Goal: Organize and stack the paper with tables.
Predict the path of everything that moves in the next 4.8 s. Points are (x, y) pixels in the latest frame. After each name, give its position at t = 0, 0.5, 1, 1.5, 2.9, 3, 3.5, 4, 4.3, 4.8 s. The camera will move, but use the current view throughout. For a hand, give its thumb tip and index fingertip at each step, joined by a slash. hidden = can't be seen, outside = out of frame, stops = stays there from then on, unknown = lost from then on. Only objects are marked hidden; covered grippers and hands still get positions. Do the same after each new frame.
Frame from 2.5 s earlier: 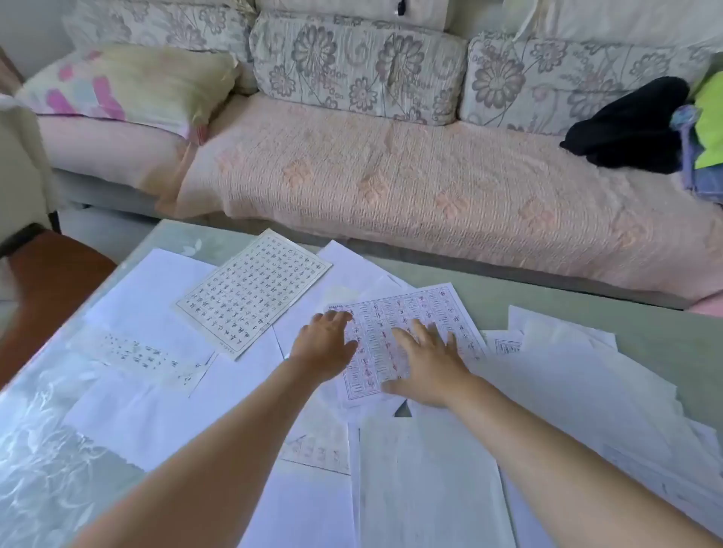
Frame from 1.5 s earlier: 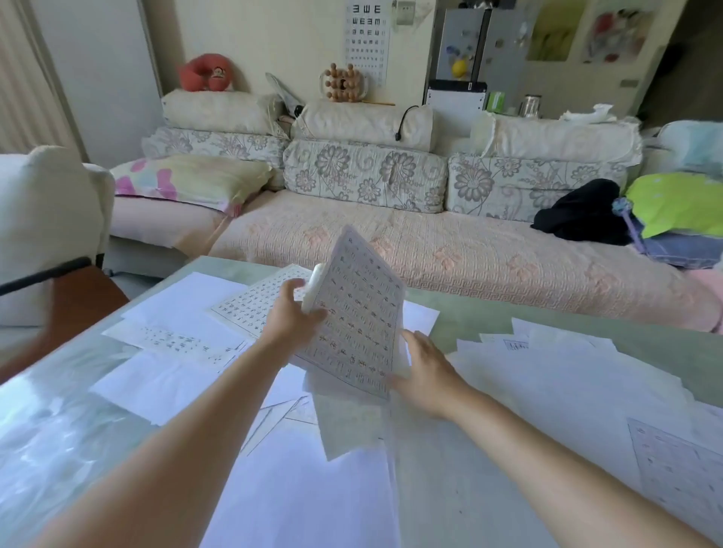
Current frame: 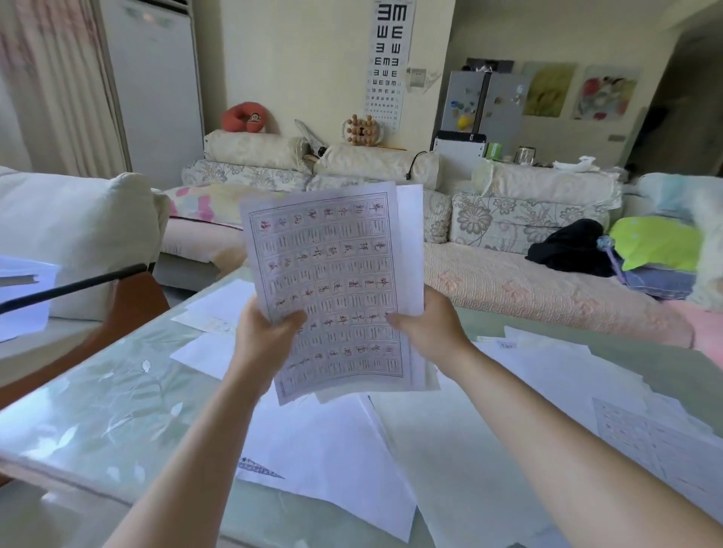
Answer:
table worksheets with red characters: (330, 294) (435, 394) (504, 442) (497, 465) (506, 378) (500, 377) (502, 367) (487, 462) (497, 462) (497, 462)
large off-white blank sheet: (458, 463) (458, 463) (458, 463) (402, 490) hidden hidden hidden hidden hidden hidden
sheet with printed grid tables: (667, 458) (667, 458) (667, 458) (667, 458) (667, 458) (667, 458) (667, 458) (667, 458) (667, 458) (655, 491)
left hand: (304, 314)/(300, 296) (388, 330)/(381, 324) (393, 391)/(380, 368) (391, 405)/(382, 390) (441, 346)/(438, 338) (446, 342)/(448, 331) (444, 353)/(441, 346) (430, 421)/(414, 398) (497, 395)/(486, 370) (662, 486)/(610, 445)
right hand: (387, 313)/(388, 293) (469, 373)/(476, 352) (532, 406)/(522, 389) (519, 429)/(510, 409) (533, 375)/(541, 355) (526, 379)/(537, 357) (549, 392)/(545, 372) (532, 473)/(537, 473) (621, 448)/(618, 430) (657, 487)/(666, 460)

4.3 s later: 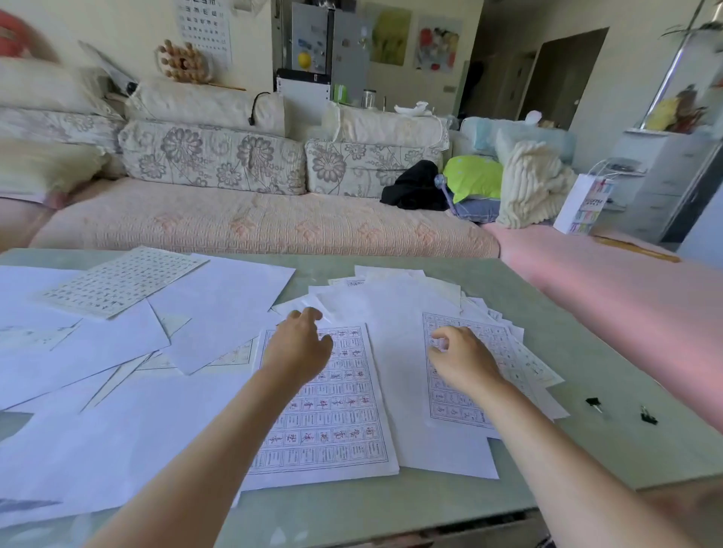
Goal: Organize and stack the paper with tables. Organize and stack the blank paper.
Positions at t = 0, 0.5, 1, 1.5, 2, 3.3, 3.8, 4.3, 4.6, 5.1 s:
table worksheets with red characters: (325, 401) (325, 401) (325, 401) (325, 401) (341, 472) hidden hidden hidden hidden hidden
sheet with printed grid tables: (480, 373) (487, 369) (444, 336) (328, 387) (334, 386) (509, 375) stops
thin blank white sheet: (373, 305) (373, 305) (373, 305) (373, 305) (373, 305) (373, 305) (363, 318) (332, 319) (297, 348) (300, 351)
left hand: (327, 331)/(318, 310) (461, 369)/(429, 349) (399, 335)/(402, 329) (274, 372)/(261, 358) (294, 369)/(285, 366) (353, 317)/(349, 306) (334, 303)/(310, 287) (292, 330)/(287, 330) (239, 370)/(227, 343) (333, 380)/(333, 353)
right hand: (431, 349)/(431, 334) (458, 371)/(467, 348) (465, 349)/(479, 318) (363, 369)/(364, 363) (371, 372)/(375, 359) (386, 339)/(395, 317) (368, 340)/(361, 320) (375, 347)/(343, 342) (361, 360)/(364, 330) (383, 334)/(393, 324)

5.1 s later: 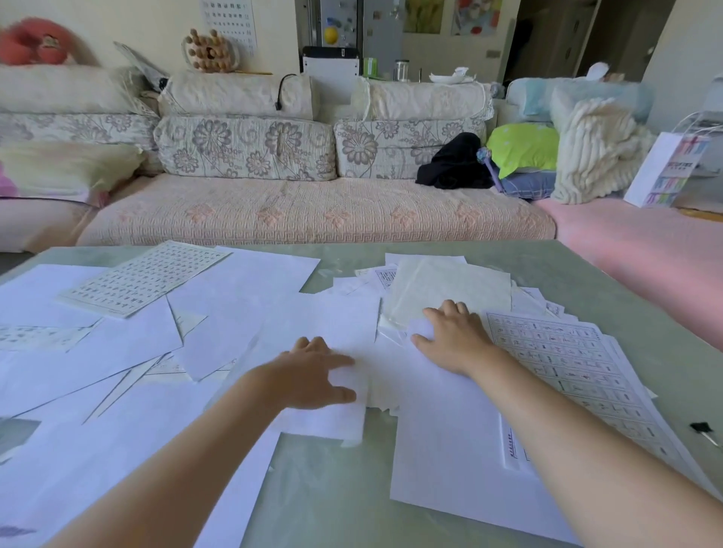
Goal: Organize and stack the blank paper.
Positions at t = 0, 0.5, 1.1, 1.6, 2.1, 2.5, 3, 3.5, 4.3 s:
thin blank white sheet: (316, 356) (332, 383) (299, 428) hidden hidden hidden hidden hidden hidden
blank white sheet: (463, 424) (462, 417) (412, 396) (319, 408) (319, 408) (319, 408) (319, 408) (319, 408) hidden
cream blank sheets: (450, 292) (450, 292) (450, 292) (450, 292) (446, 290) (422, 291) (346, 283) (312, 337) (315, 400)
left hand: (355, 391)/(355, 356) (413, 366)/(395, 335) (355, 339)/(364, 336) (275, 343)/(271, 297) (367, 313)/(362, 298) (385, 261)/(394, 287) (323, 316)/(321, 306) (275, 360)/(282, 348) (258, 347)/(257, 328)
right hand: (415, 334)/(428, 321) (425, 318)/(428, 318) (417, 326)/(425, 302) (406, 342)/(425, 312) (442, 326)/(429, 309) (437, 325)/(411, 317) (425, 314)/(428, 323) (397, 319)/(398, 324) (384, 320)/(379, 329)

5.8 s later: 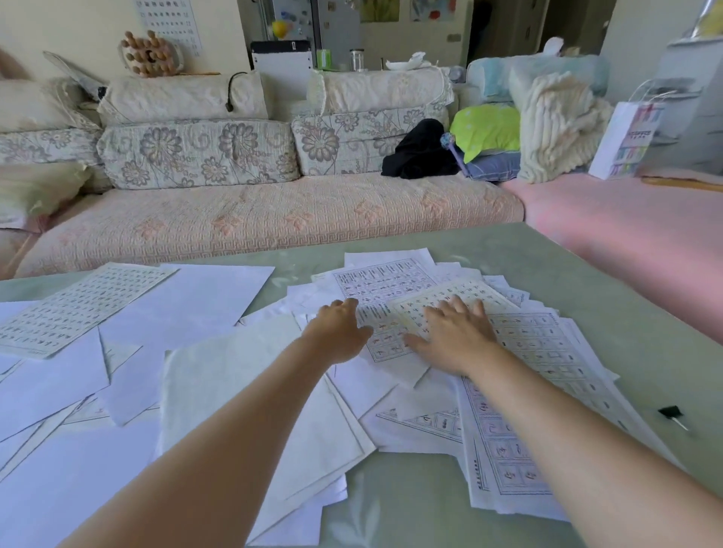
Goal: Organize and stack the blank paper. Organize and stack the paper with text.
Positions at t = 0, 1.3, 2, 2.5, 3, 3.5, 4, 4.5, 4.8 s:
cream blank sheets: (254, 412) (254, 412) (254, 412) (254, 412) outside outside outside outside outside
sheets with handwritten text and tables: (441, 311) (268, 337) (186, 365) (160, 441) (148, 449) (144, 435) (278, 392) (251, 420) (216, 418)
left hand: (368, 324)/(354, 300) (217, 301)/(217, 305) (183, 380)/(200, 351) (219, 437)/(194, 384) (211, 434)/(184, 380) (203, 425)/(163, 370) (173, 398)/(178, 379) (232, 397)/(217, 401) (205, 407)/(216, 377)
right hand: (403, 333)/(428, 306) (354, 314)/(360, 296) (297, 353)/(320, 333) (289, 381)/(301, 366) (284, 384)/(304, 365) (286, 398)/(311, 362) (369, 379)/(374, 361) (367, 385)/(374, 358) (335, 391)/(338, 362)

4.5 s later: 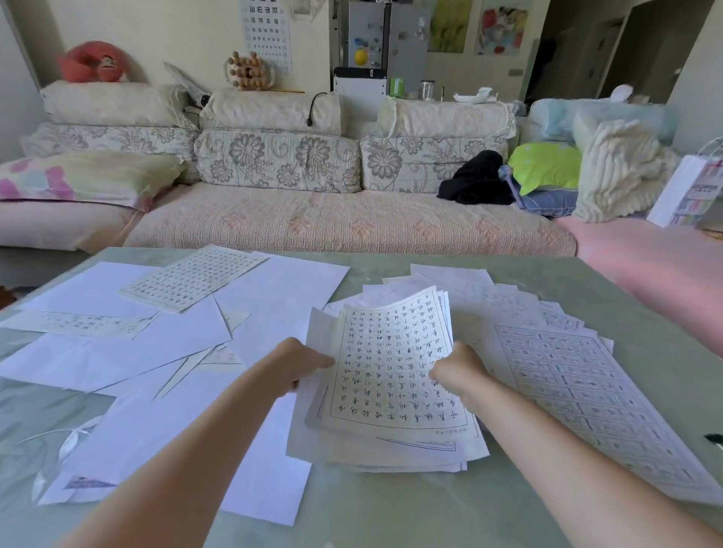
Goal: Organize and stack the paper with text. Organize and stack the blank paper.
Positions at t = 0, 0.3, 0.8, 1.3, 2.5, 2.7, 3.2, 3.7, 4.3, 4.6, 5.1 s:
sheets with handwritten text and tables: (390, 367) (374, 358) (373, 286) (377, 321) (400, 313) (423, 324) (540, 378) (552, 405) (575, 395) stops
white sheet with pencil diagram: hidden hidden hidden hidden hidden hidden (435, 349) (435, 349) (435, 349) (400, 344) (381, 314)
left hand: (334, 363)/(318, 365) (316, 366)/(321, 346) (330, 297)/(335, 286) (329, 205)/(300, 196) (348, 294)/(350, 276) (375, 303)/(378, 287) (488, 346)/(486, 339) (517, 367)/(512, 371) (400, 347)/(384, 328) (385, 339)/(347, 317) (372, 319)/(373, 319)
right hand: (441, 373)/(444, 353) (416, 372)/(418, 350) (423, 302)/(424, 281) (422, 294)/(430, 263) (459, 315)/(451, 288) (484, 311)/(482, 283) (628, 375)/(601, 357) (645, 406)/(632, 397) (447, 358)/(449, 326) (432, 346)/(439, 339) (391, 341)/(380, 338)

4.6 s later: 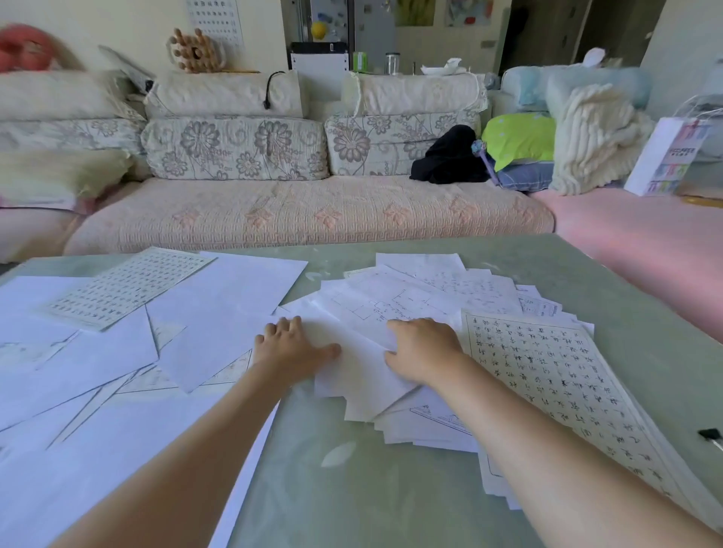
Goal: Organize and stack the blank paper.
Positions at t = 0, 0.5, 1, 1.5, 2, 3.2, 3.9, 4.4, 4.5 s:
white sheet with pencil diagram: (345, 356) (318, 321) (245, 386) (223, 391) (96, 488) (96, 488) (96, 488) hidden hidden
blank white sheets: hidden (368, 319) (368, 319) (349, 333) (313, 337) (199, 384) (204, 430) (197, 427) (198, 425)
left hand: (338, 345)/(298, 321) (321, 324)/(322, 323) (169, 373)/(169, 337) (292, 390)/(279, 369) (293, 311)/(319, 345) (153, 397)/(162, 369) (161, 380)/(166, 382) (134, 400)/(108, 404) (151, 396)/(133, 408)
right hand: (391, 349)/(401, 339) (341, 348)/(329, 346) (353, 427)/(357, 354) (387, 384)/(376, 376) (351, 372)/(356, 399) (302, 367)/(317, 339) (269, 382)/(285, 361) (302, 374)/(303, 362) (300, 375)/(300, 361)

